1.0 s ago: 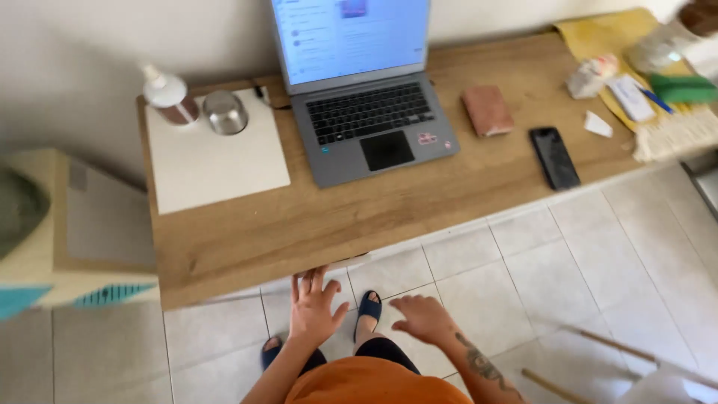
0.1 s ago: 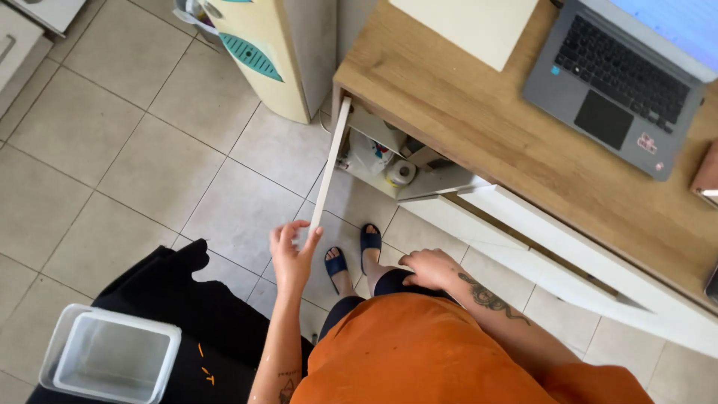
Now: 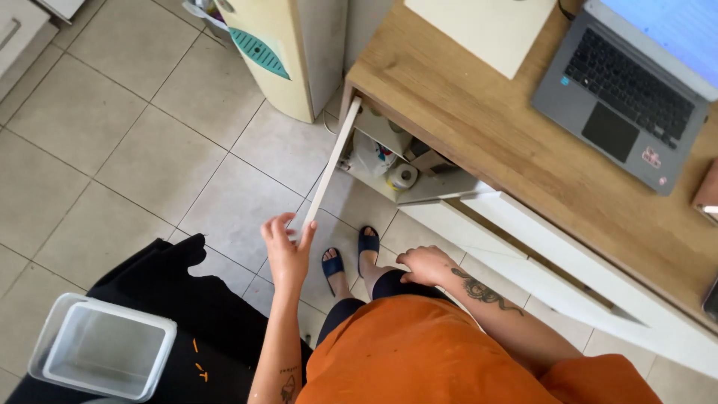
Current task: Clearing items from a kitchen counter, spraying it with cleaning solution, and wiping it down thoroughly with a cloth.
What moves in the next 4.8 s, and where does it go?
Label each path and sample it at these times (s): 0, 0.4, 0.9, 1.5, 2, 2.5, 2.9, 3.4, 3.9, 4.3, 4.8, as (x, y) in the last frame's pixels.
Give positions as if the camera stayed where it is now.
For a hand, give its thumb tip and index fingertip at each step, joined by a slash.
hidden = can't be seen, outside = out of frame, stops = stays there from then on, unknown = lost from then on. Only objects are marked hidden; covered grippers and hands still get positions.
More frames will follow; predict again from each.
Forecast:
white cabinet door: (331, 167) (321, 169) (317, 174) (318, 176) (319, 164) (362, 188) (401, 168) (408, 163) stops
clear drinking glass: hidden (349, 127) (380, 122) (410, 169) (452, 235) (575, 298) (703, 333) outside (678, 297) (568, 276) (371, 199)
left hand: (315, 225)/(294, 218) (284, 214)/(266, 209) (275, 207)/(265, 197) (290, 206)/(282, 192) (306, 238)/(308, 214) (404, 258)/(406, 221) (475, 226)/(479, 188) (546, 300)/(550, 237) (571, 310)/(534, 247) (484, 295)/(449, 234) (312, 221)/(337, 173)
right hand: (400, 280)/(401, 263) (377, 240)/(376, 232) (388, 131)/(404, 104) (413, 126)/(408, 117) (410, 252)/(432, 225) (481, 290)/(506, 260) (538, 307)/(560, 266) (591, 312)/(619, 258) (597, 299)/(597, 244) (500, 284)/(475, 240) (369, 238)/(352, 187)

